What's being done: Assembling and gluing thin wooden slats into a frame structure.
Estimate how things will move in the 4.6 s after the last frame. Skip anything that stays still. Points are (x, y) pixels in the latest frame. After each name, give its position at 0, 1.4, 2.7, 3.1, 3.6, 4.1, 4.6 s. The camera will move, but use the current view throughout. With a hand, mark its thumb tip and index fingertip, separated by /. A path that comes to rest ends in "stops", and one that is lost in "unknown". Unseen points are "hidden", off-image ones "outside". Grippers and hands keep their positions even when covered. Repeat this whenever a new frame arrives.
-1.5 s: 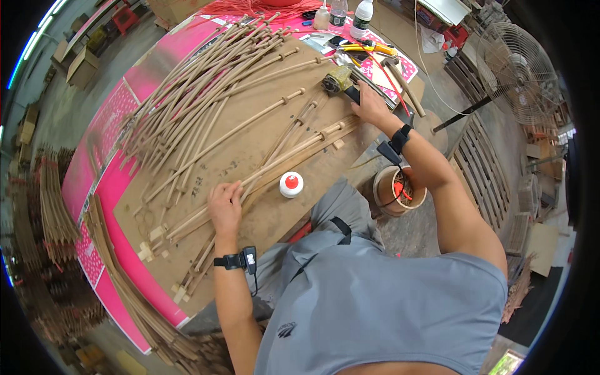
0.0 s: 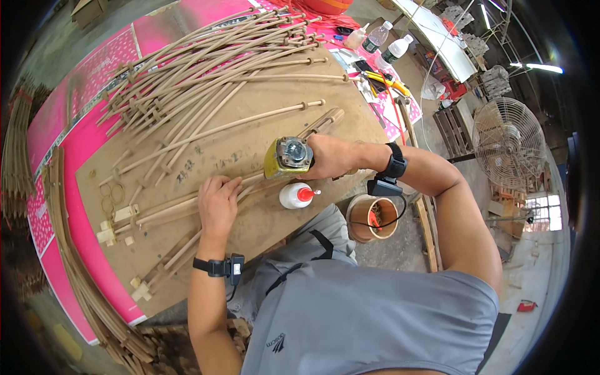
pneumatic nail gun: (294, 157) (299, 159) (369, 118) (381, 125) stops
white glue bottle with red nozzle: (296, 196) (296, 196) (296, 196) (296, 196) (282, 194) (299, 155) (308, 156)
crossed wooden slats with attached dowels: (246, 185) (246, 185) (231, 172) (232, 139) (174, 159) (171, 239) (197, 259)
right hand: (302, 177)/(302, 164) (301, 180)/(303, 168) (363, 129)/(368, 114) (333, 184)/(334, 168) (272, 214)/(273, 181) (286, 171)/(297, 149) (296, 170)/(314, 143)

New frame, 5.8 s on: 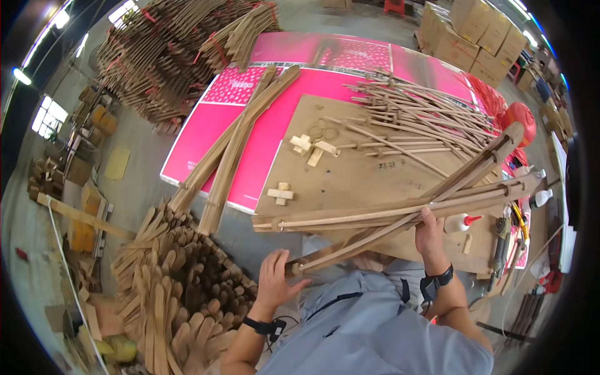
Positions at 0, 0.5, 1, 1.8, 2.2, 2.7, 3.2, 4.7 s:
crossed wooden slats with attached dowels: (408, 214) (346, 198) (226, 129) (230, 126) (233, 129) (233, 127) (240, 124) (231, 134)
left hand: (307, 276)/(290, 253) (273, 279)/(263, 267) (196, 233)/(183, 229) (199, 212)/(186, 210) (204, 210)/(191, 208) (208, 210)/(192, 208) (211, 207)/(191, 198) (340, 260)/(348, 250)
right hand: (422, 210)/(422, 199) (368, 208)/(357, 196) (379, 225)/(386, 209) (375, 226)/(381, 212) (376, 226)/(382, 212) (376, 227)/(382, 213) (374, 226)/(379, 212) (351, 283)/(351, 257)

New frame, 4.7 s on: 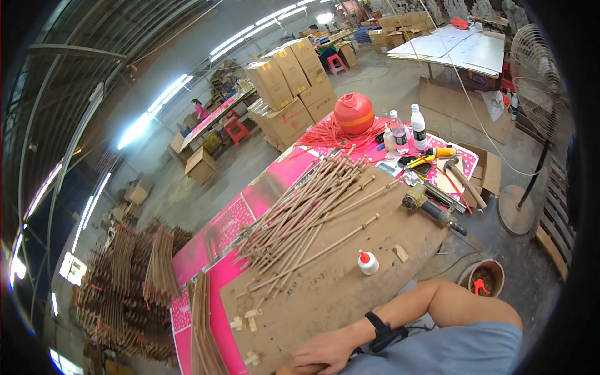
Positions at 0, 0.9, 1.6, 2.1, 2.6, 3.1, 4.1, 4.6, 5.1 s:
white glue bottle with red nozzle: (367, 263) (367, 263) (367, 263) (367, 263) (367, 263) (367, 263) (367, 263) (365, 260) (362, 302)
crossed grooved wooden slats: hidden hidden hidden hidden outside (217, 374) (276, 348) (259, 313) (297, 298)
left hand: (324, 362)/(327, 351) (360, 338)/(359, 328) unknown
right hand: outside/(301, 364) (347, 360)/(337, 357) (343, 311)/(339, 307) (340, 306)/(338, 302) (341, 311)/(338, 308) (320, 355)/(309, 335) (362, 299)/(375, 306) (368, 276)/(376, 248) (365, 313)/(359, 295)

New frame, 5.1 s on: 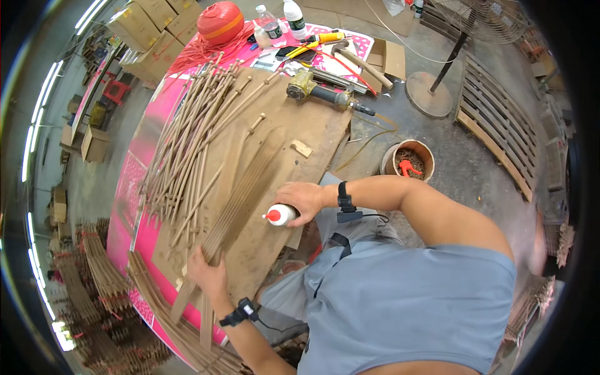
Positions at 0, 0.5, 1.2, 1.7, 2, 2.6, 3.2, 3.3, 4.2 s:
crossed grooved wooden slats: (220, 232) (255, 212) (244, 220) (251, 211) stops
thin wooden dowel with knob and collars: (221, 169) (221, 169) (221, 169) (221, 169) (219, 183) (240, 214) (248, 219) (249, 219) (250, 214)
left hand: (221, 256)/(198, 246) (272, 220)/(245, 206) (261, 221)/(238, 210) (233, 212)/(221, 202) (210, 199)/(202, 193) (232, 233)/(227, 227) (245, 233)/(240, 232) (246, 231)/(241, 230) (247, 225)/(243, 223)
right hand: (290, 224)/(276, 207) (295, 228)/(280, 208) (298, 221)/(285, 203) (295, 224)/(282, 206) (296, 227)/(282, 209) (299, 222)/(287, 206) (300, 220)/(287, 201) stops

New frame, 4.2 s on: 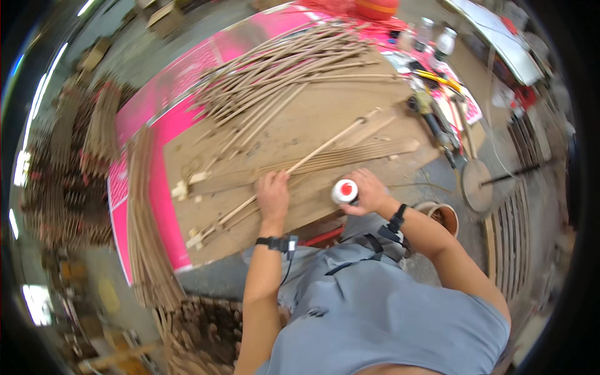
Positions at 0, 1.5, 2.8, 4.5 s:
white glue bottle with red nozzle: (345, 192) (343, 192) (345, 191) (411, 132)
thin wooden dowel with knob and collars: (292, 170) (289, 176) (292, 175) (307, 159)
left hand: (287, 178)/(284, 173) (284, 184)/(284, 176) (285, 183)/(286, 176) (274, 184)/(273, 177)
right hand: (343, 205)/(345, 181) (342, 206)/(343, 182) (344, 205)/(345, 182) (398, 137)/(413, 125)

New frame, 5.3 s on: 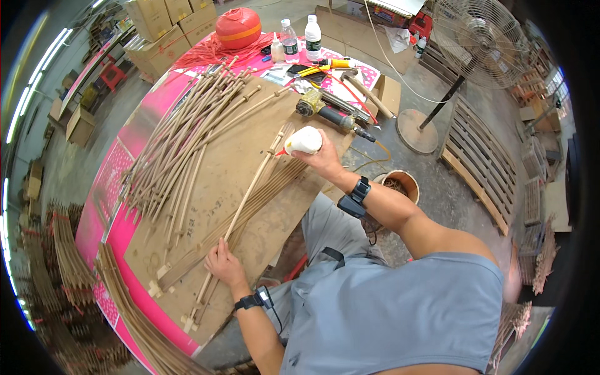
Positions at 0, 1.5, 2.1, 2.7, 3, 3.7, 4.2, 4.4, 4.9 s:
white glue bottle with red nozzle: (304, 142) (298, 145) (298, 155) (269, 204) (266, 204) (269, 210) (234, 270) (220, 286) (213, 289)
thin wooden dowel with knob and collars: (237, 216) (235, 221) (235, 224) (235, 225) (234, 227) (233, 232) (229, 236) (221, 235) (221, 222)
left hand: (226, 245)/(222, 239) (227, 244)/(223, 238) (229, 244)/(224, 239) (230, 242)/(226, 237) (230, 241)/(226, 236) (231, 242)/(227, 238) (240, 238)/(230, 231) (235, 240)/(223, 229) (226, 223)/(219, 215)
right hand: (292, 154)/(303, 134) (288, 157)/(297, 139) (289, 168)/(297, 147) (265, 220)/(266, 196) (262, 220)/(259, 195) (266, 227)/(263, 202) (242, 282)/(223, 258) (231, 297)/(210, 279) (218, 291)/(199, 282)

